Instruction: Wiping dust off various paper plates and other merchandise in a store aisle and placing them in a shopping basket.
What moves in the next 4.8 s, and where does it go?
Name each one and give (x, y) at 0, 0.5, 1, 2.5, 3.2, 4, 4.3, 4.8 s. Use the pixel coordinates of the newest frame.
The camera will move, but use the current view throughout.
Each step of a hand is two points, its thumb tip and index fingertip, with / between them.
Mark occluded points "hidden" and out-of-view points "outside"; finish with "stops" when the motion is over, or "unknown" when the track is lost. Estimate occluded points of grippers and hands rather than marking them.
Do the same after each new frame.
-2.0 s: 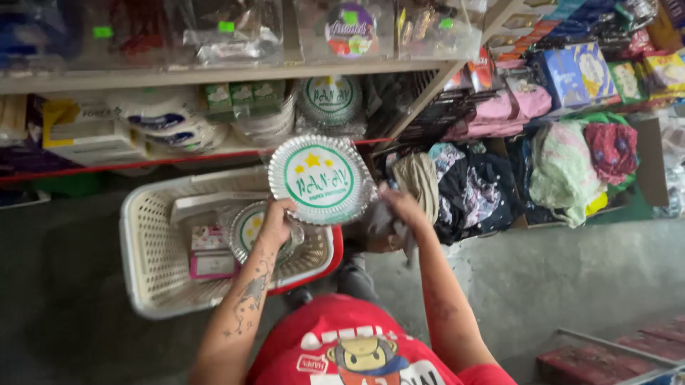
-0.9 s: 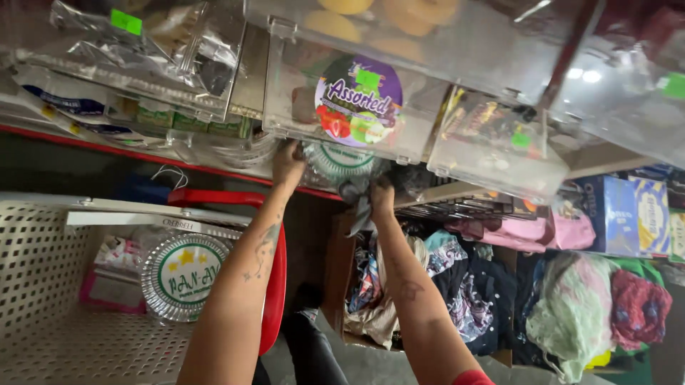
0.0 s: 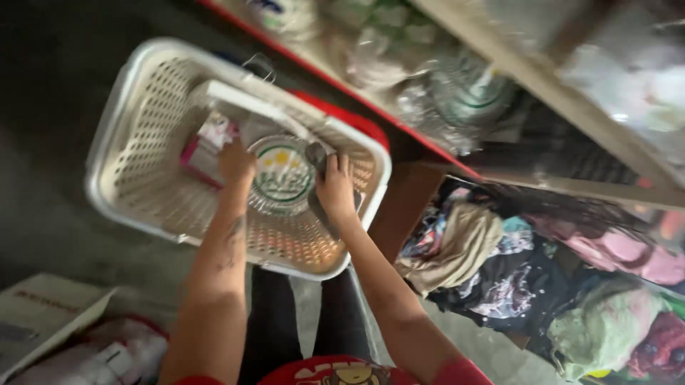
wrapped pack of silver paper plates: (281, 174) (287, 169) (273, 182) hidden (473, 189) (468, 226) (456, 228) (333, 174)
gray cleaning cloth: (318, 176) (309, 190) (303, 197) (313, 175) (322, 154) (385, 187) (423, 163) (425, 247)
left hand: (250, 155)/(237, 142) (246, 162)/(247, 160) (253, 160)/(245, 181) outside outside (357, 47)/(368, 38) (337, 4)/(361, 34) outside/(225, 20)
right hand: (317, 178)/(328, 161) (315, 179)/(338, 178) (310, 180)/(327, 183) (252, 153)/(260, 78) (252, 119)/(260, 29) (338, 122)/(411, 42) (397, 101)/(489, 37) (458, 170)/(487, 154)

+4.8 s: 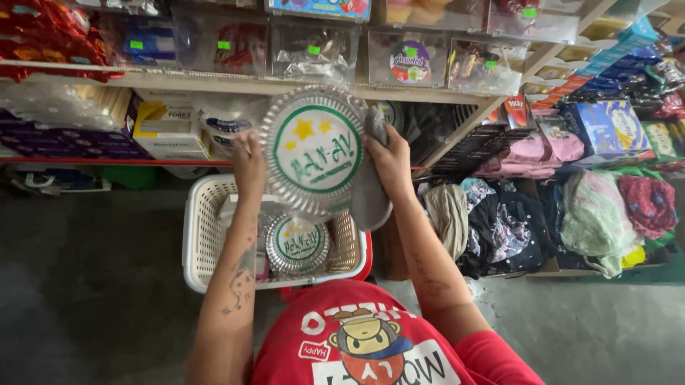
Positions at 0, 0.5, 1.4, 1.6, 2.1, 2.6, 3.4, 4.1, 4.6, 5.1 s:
wrapped pack of silver paper plates: (315, 150) (310, 164) (318, 161) (323, 170) (339, 164) (329, 157) (338, 167) (329, 169) (309, 153) (320, 150)
gray cleaning cloth: (371, 176) (328, 174) (342, 201) (374, 190) (359, 144) (361, 149) (313, 160) (368, 148) (345, 168) (352, 193)
left hand: (255, 135)/(257, 146) (282, 174)/(294, 166) (330, 188)/(333, 154) (323, 171)/(292, 143) (290, 156)/(304, 159) (276, 148)/(295, 164) (279, 163)/(291, 167) (280, 162)/(297, 170) (259, 164)/(274, 166) (276, 166)/(287, 163)
right hand: (358, 141)/(364, 131) (310, 154)/(315, 122) (329, 162)/(354, 113) (356, 160)/(364, 131) (337, 146)/(353, 101) (337, 146)/(356, 112) (292, 175)/(289, 147) (333, 160)/(339, 132) (321, 190)/(328, 168) (362, 169)/(378, 157)

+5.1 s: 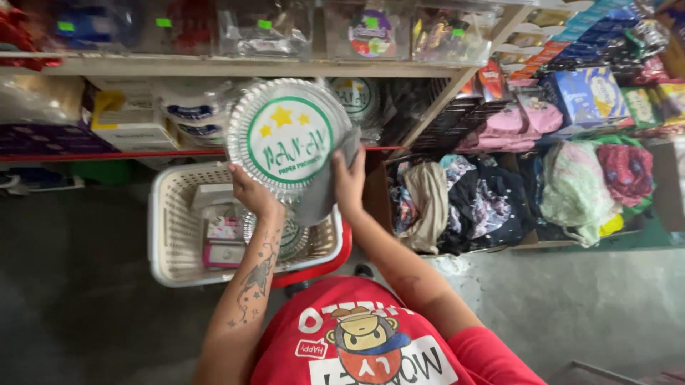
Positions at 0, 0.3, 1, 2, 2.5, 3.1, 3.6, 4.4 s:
wrapped pack of silver paper plates: (289, 139) (322, 141) (393, 142) (359, 117) (346, 96) stops
wrapped pack of silver paper plates: (285, 233) (285, 233) (285, 233) (285, 233) (285, 233) (289, 222) (280, 221) (391, 104)
gray cleaning cloth: (326, 182) (356, 194) (409, 194) (390, 130) (310, 219) (309, 227) (298, 207) (417, 81)
left hand: (237, 160)/(251, 155) (284, 167)/(283, 165) (366, 170)/(352, 146) (340, 143)/(334, 130) (259, 228)/(253, 231) (269, 230)/(260, 239) (264, 228)/(264, 240) (324, 106)/(331, 108)
right hand: (335, 157)/(351, 143) (363, 168)/(372, 162) (410, 171)/(417, 167) (388, 130)/(399, 118) (305, 207)/(306, 192) (313, 222)/(320, 205) (300, 212)/(301, 189) (400, 91)/(420, 55)

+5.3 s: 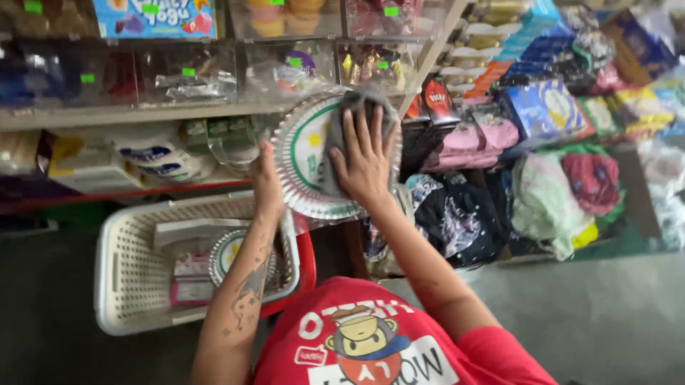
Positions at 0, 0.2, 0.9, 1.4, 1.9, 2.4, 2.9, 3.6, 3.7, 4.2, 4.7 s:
wrapped pack of silver paper plates: (334, 153) (366, 148) (379, 152) (340, 157) (314, 131) (322, 153) (321, 162) (310, 156) (321, 159) (344, 159) (334, 161)
gray cleaning cloth: (356, 128) (319, 149) (352, 122) (323, 132) (329, 142) (372, 176) (327, 192) (333, 191) (322, 195) (379, 176) (321, 153)
left hand: (264, 145)/(282, 148) (288, 145)/(299, 141) (307, 149)/(318, 162) (288, 149)/(292, 151) (254, 139)/(271, 144) (277, 162)/(275, 163) (280, 181)/(301, 170) (288, 174)/(293, 169) (297, 161)/(303, 163) (311, 167)/(304, 175) (282, 162)/(298, 167)
right hand: (326, 152)/(337, 117) (304, 171)/(298, 143) (336, 146)/(347, 111) (304, 159)/(300, 131) (304, 170)/(309, 141) (370, 153)/(375, 138) (315, 179)/(313, 147) (315, 207)/(323, 164) (308, 231)/(312, 180) (401, 150)/(404, 152) (303, 182)/(318, 140)

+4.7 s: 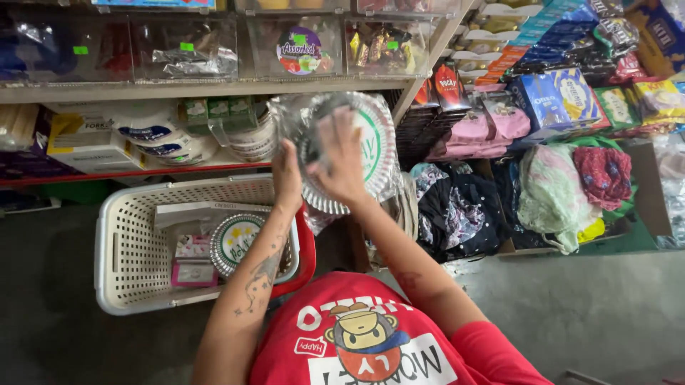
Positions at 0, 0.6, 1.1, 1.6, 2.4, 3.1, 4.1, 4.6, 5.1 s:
wrapped pack of silver paper plates: (340, 150) (338, 141) (338, 147) (315, 145) (319, 149) (323, 190) (333, 121) (287, 103) (287, 103)
wrapped pack of silver paper plates: (241, 245) (241, 245) (241, 245) (241, 245) (241, 245) (241, 245) (241, 245) (241, 245) (262, 242)
gray cleaning cloth: (326, 137) (311, 165) (301, 150) (340, 148) (326, 164) (376, 249) (360, 154) (295, 196) (295, 248)
left hand: (285, 145)/(302, 150) (274, 127)/(290, 148) (276, 129)/(290, 152) (261, 124)/(278, 151) (258, 139)/(275, 151) (276, 164)/(284, 186) (314, 142)/(307, 135) (264, 222)/(268, 233) (237, 259)/(228, 260)
right hand: (307, 168)/(323, 123) (307, 198)/(309, 166) (290, 193)/(291, 149) (321, 171)/(330, 139) (318, 193)/(315, 156) (369, 212)/(369, 217) (358, 137)/(360, 139) (293, 199)/(294, 183) (286, 235)/(304, 227)

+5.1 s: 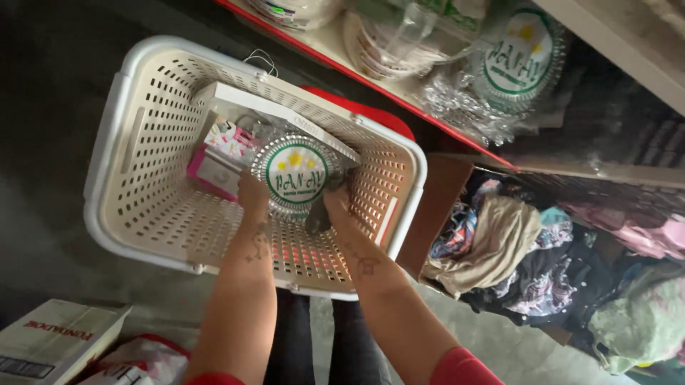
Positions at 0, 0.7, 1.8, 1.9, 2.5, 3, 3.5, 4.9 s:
wrapped pack of silver paper plates: (294, 174) (294, 188) outside outside outside outside outside (579, 267)
gray cleaning cloth: (325, 203) (325, 198) outside outside outside outside outside outside
left hand: (257, 179)/(246, 173) (267, 197)/(258, 182) outside/(676, 227) outside outside outside outside (484, 310)/(512, 257)
right hand: (324, 184)/(347, 184) (329, 190)/(348, 178) outside outside outside outside outside outside

